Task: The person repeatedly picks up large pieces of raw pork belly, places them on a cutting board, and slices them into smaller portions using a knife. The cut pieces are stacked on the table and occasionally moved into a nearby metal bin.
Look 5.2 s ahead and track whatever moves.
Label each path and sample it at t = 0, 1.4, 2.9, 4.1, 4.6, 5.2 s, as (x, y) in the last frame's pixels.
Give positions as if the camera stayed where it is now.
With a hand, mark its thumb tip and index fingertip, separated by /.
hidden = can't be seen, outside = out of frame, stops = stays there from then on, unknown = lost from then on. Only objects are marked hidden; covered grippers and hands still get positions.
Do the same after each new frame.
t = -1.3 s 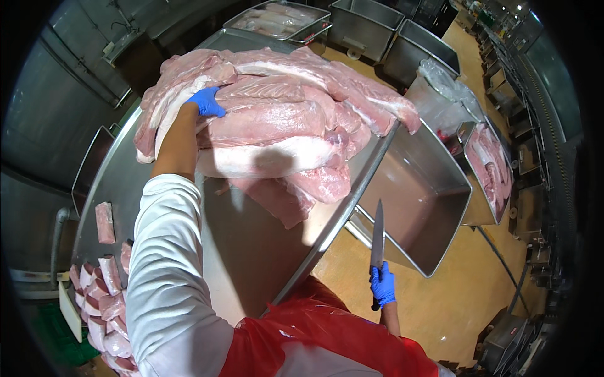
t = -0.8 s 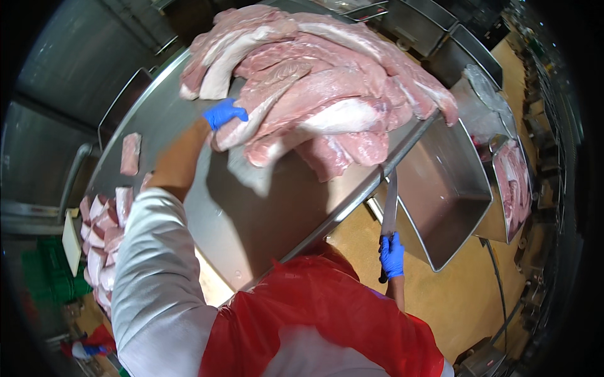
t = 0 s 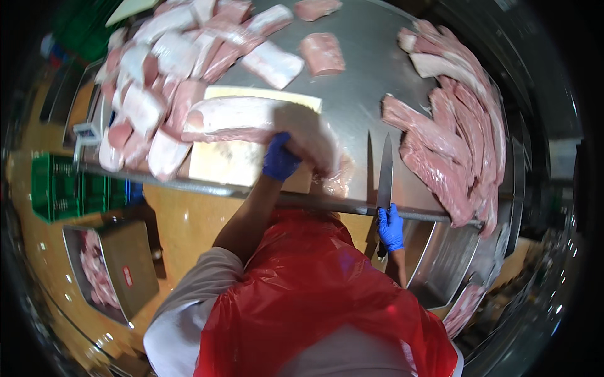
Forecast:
large knife with black handle: (385, 188) (264, 146) (298, 197) (287, 170) (277, 134) (308, 222)
long pork loin: (266, 121) (260, 142) (292, 137) (279, 148) (281, 144) (308, 143)
left hand: (287, 141)/(298, 134) (211, 171)/(195, 143) (218, 48)/(209, 15) (238, 184)/(228, 134) (257, 168)/(255, 131) (233, 141)/(227, 114)
right hand: (381, 210)/(384, 213) (275, 183)/(277, 179) (299, 237)/(304, 236) (293, 211)/(299, 209) (285, 168)/(288, 166) (324, 259)/(329, 256)

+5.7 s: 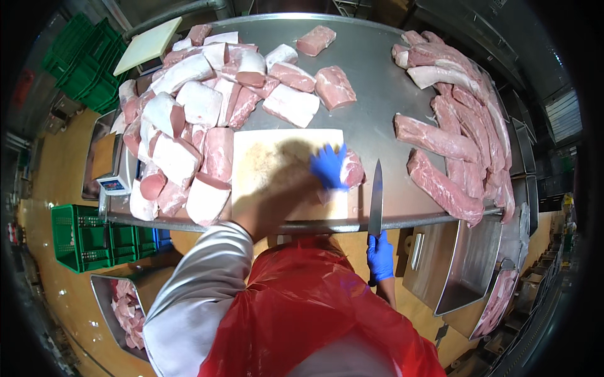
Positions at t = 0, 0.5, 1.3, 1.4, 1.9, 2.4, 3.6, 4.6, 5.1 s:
large knife with black handle: (376, 209) (389, 238) (449, 239) (457, 252) (451, 225) (383, 170) (279, 168) (317, 230) (337, 180)
long pork loin: (345, 172) (304, 156) hidden hidden hidden hidden hidden hidden hidden
long pork loin: (442, 190) (442, 190) (442, 190) (444, 192) (426, 198) (323, 177) (298, 170) (321, 163) (321, 163)
cut pork portion: hidden hidden hidden hidden hidden hidden hidden (240, 171) (253, 111)
left hand: (344, 171)/(338, 145) (304, 149)/(312, 147) (409, 190)/(426, 161) (421, 201)/(442, 177) (419, 200)/(422, 188) (308, 168)/(315, 173) (272, 203)/(256, 162) (245, 173)/(236, 148) (301, 121)/(289, 105)
right hand: (370, 236)/(374, 237) (378, 259)/(380, 261) (438, 249)/(436, 251) (446, 259)/(443, 262) (449, 228)/(444, 222) (377, 184)/(369, 182) (293, 196)/(295, 190) (342, 258)/(344, 254) (351, 216)/(354, 209)

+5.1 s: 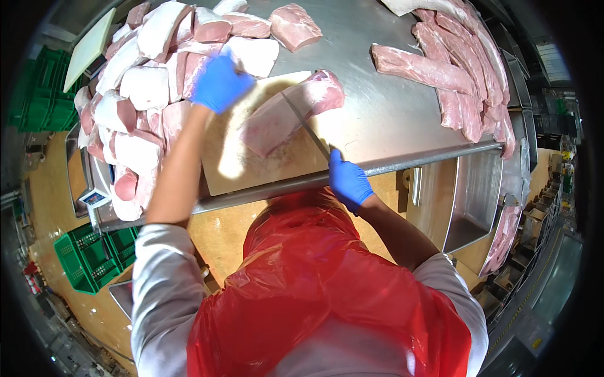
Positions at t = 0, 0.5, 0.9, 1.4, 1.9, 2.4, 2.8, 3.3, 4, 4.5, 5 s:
large knife with black handle: (310, 130) (271, 91) (327, 155) (348, 165) (377, 159) (368, 171) (359, 158) (409, 176) (453, 168) (385, 110) (311, 121)
long pork loin: (293, 111) (295, 103) (311, 101) (311, 101) (324, 95) (214, 104) (148, 44) hidden hidden hidden hidden
long pork loin: (423, 69) (423, 69) (423, 69) (423, 69) (423, 69) (423, 69) (423, 69) (423, 69) (417, 77) (348, 130) (267, 118)
cut pork portion: hidden hidden (265, 121) (132, 53) (164, 52) (164, 52) hidden hidden hidden hidden hidden
left hand: (252, 74)/(235, 59) (282, 133)/(260, 100) (272, 135)/(256, 112) (112, 48)/(106, 54) (337, 98)/(325, 73) (201, 114)/(214, 103) (187, 70)/(171, 63) (343, 90)/(338, 59) (396, 86)/(390, 66) (337, 121)/(345, 117) (218, 132)/(209, 138)
right hand: (334, 168)/(335, 159) (291, 118)/(291, 111) (352, 189)/(354, 180) (354, 194)/(360, 193) (373, 190)/(377, 192) (367, 202)/(371, 203) (358, 182)/(362, 184) (399, 196)/(400, 198) (446, 181)/(442, 182) (383, 125)/(375, 122) (318, 150)/(313, 145)

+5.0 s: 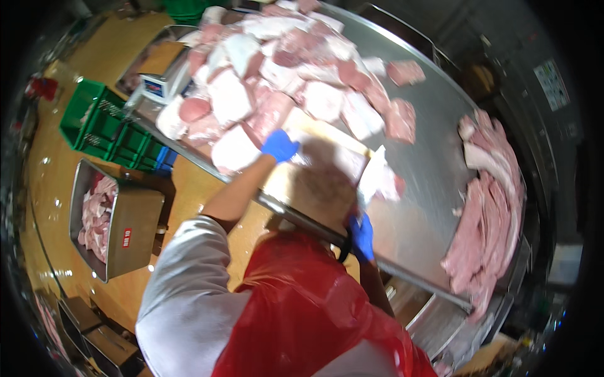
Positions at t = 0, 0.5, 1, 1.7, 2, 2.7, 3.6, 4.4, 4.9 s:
large knife with black handle: (364, 196) (379, 200) (421, 240) (408, 255) (398, 220) (401, 207) (385, 248) (408, 254) (419, 259)
long pork loin: (340, 168) (346, 167) (403, 205) (404, 206) (401, 207) (403, 208) (421, 218) (421, 218) (420, 212)
cut pork portion: hidden hidden hidden hidden hidden hidden (381, 189) (286, 98) (290, 121)
left hand: (300, 144)/(287, 141) (312, 143)/(286, 145) (379, 190)/(369, 163) (355, 194)/(366, 165) (343, 186)/(348, 168) (370, 193)/(376, 166) (384, 195)/(384, 179) (302, 93)/(279, 73) (403, 226)/(423, 200)
right hand: (352, 219)/(351, 212) (365, 221)/(365, 217) (412, 250)/(413, 244) (393, 274)/(395, 274) (386, 250)/(390, 249) (390, 239)/(394, 235) (380, 280)/(383, 272) (393, 272)/(393, 272) (404, 276)/(406, 278)

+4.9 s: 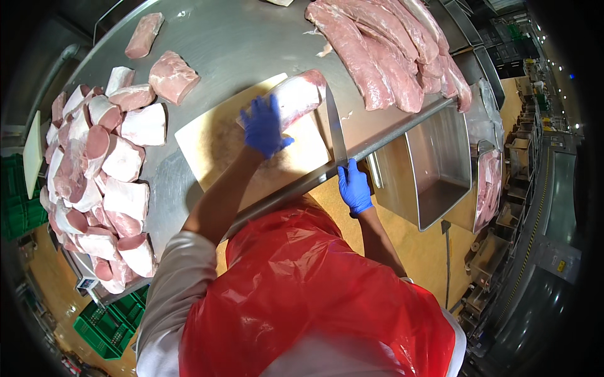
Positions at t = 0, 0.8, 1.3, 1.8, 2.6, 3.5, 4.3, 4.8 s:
large knife with black handle: (337, 137) (282, 151) (296, 161) (300, 161) (304, 128) (324, 118) (281, 125) (403, 167)
long pork loin: (285, 102) (260, 142) (263, 143) (292, 121) (292, 121) (197, 219) hidden hidden
cut pork portion: hidden hidden hidden (239, 148) (38, 177) (38, 177) hidden hidden
left hand: (286, 132)/(269, 94) (235, 173)/(206, 139) (267, 160)/(239, 131) (256, 153)/(231, 137) (73, 129)/(62, 136) (188, 210)/(186, 204) (132, 208)/(126, 203) (339, 73)/(323, 69)
right hand: (340, 168)/(346, 165) (304, 179)/(308, 178) (323, 193)/(325, 187) (320, 179)/(316, 173) (315, 163)/(322, 154) (328, 142)/(332, 139) (291, 155)/(299, 147) (393, 182)/(392, 186)

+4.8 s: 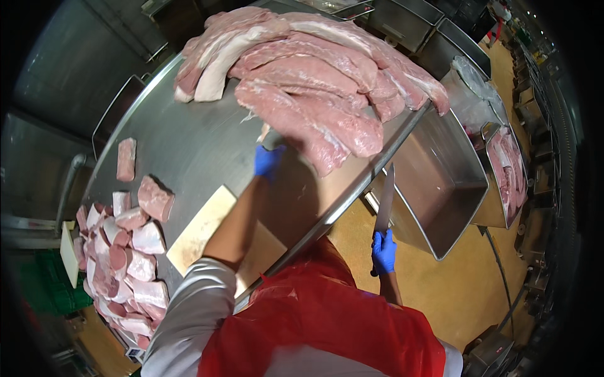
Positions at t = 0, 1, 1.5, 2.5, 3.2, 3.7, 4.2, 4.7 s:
large knife with black handle: (384, 212) (379, 178) (314, 203) (184, 211) (246, 227) (244, 245) (238, 243) (242, 247)
long pork loin: (291, 123) (238, 190) (215, 257) (205, 254) (221, 247) (214, 255) (217, 252) (224, 247)
left hand: (281, 149)/(270, 148) (235, 197)/(236, 191) (191, 289)/(199, 279) (234, 254)/(223, 239) (235, 281)/(203, 266) (219, 284)/(192, 266) (230, 269)/(204, 247) (237, 258)/(209, 239)
right hand: (376, 234)/(378, 236) (378, 200)/(380, 204) (321, 227)/(325, 221) (185, 218)/(186, 215) (252, 238)/(252, 236) (265, 266)/(268, 261) (260, 263)/(263, 257) (269, 269)/(267, 264)

